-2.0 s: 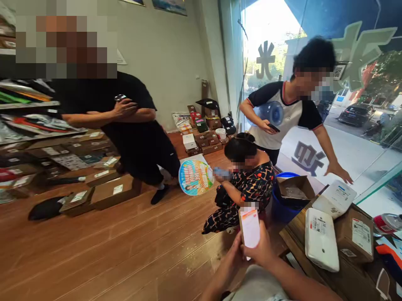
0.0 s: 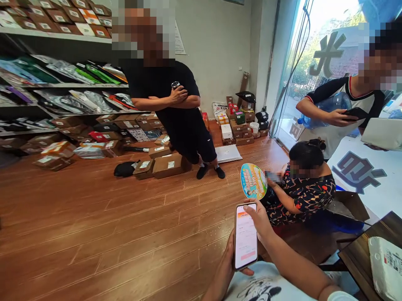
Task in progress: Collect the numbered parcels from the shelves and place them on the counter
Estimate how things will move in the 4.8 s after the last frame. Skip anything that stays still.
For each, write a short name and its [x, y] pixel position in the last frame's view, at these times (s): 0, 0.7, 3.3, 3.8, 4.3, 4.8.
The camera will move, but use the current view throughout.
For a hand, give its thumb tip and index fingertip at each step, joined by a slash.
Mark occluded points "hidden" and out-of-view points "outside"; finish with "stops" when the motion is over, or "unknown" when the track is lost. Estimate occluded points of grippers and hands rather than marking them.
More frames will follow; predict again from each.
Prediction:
smartphone: [246, 236] [242, 229] hidden hidden hidden [210, 217]
left hand: [230, 242]/[238, 225] [227, 234]/[236, 220] unknown

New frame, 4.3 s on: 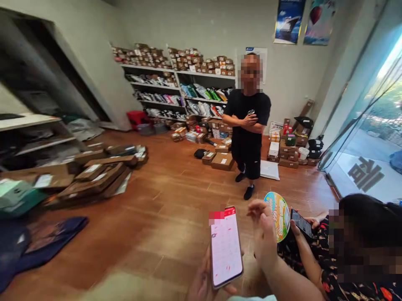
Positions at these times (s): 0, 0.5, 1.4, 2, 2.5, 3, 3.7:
smartphone: hidden [229, 232] [165, 207] [170, 199] [177, 195] [180, 196] [176, 197]
right hand: [256, 217]/[246, 210] [235, 214]/[228, 218] [161, 209]/[167, 202] [168, 206]/[172, 195] [173, 204]/[179, 191] [179, 188]/[181, 190] [178, 198]/[188, 183]

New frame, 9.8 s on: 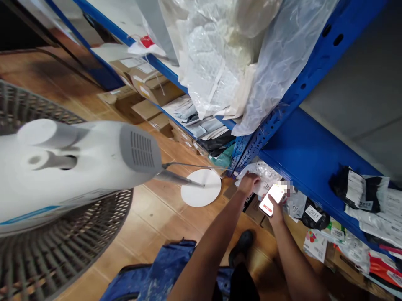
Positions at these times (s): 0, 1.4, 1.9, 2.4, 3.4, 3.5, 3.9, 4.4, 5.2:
white padded mailer: [256, 174] outside hidden hidden hidden hidden hidden hidden hidden
left hand: [260, 182]/[259, 182] outside unknown

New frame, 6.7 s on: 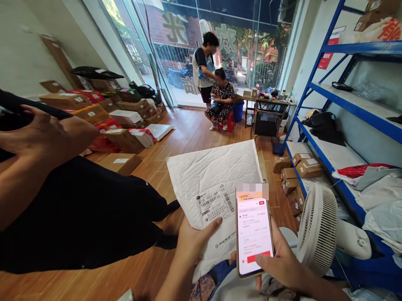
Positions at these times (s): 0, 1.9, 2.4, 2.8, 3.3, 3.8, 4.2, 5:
smartphone: [254, 234] [247, 228] [236, 220] [219, 212] [194, 184] [190, 145] [187, 135] [159, 121]
white padded mailer: [215, 201] hidden [140, 144] [140, 144] [140, 144] [140, 144] [140, 144] hidden
right hand: [248, 262]/[249, 215] [253, 206]/[246, 214] [238, 201]/[237, 206] [219, 194]/[219, 198] [196, 182]/[193, 177] [190, 147]/[189, 142] [185, 129]/[184, 133] [161, 112]/[162, 118]

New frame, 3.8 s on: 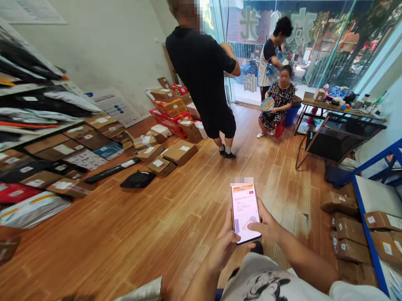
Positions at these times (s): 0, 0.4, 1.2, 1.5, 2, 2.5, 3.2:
smartphone: [246, 213] [243, 186] [216, 146] [207, 140] [204, 138] [200, 128] [192, 127]
left hand: [236, 241]/[234, 202] [240, 204]/[229, 179] [206, 155]/[213, 145] [197, 148]/[207, 139] [193, 143]/[201, 136] [193, 135]/[195, 130] [187, 131]/[184, 130]
right hand: [245, 229]/[244, 205] [243, 184]/[241, 180] [221, 138]/[219, 141] [209, 130]/[209, 138] [206, 129]/[206, 133] [198, 124]/[199, 125] [193, 125]/[192, 126]

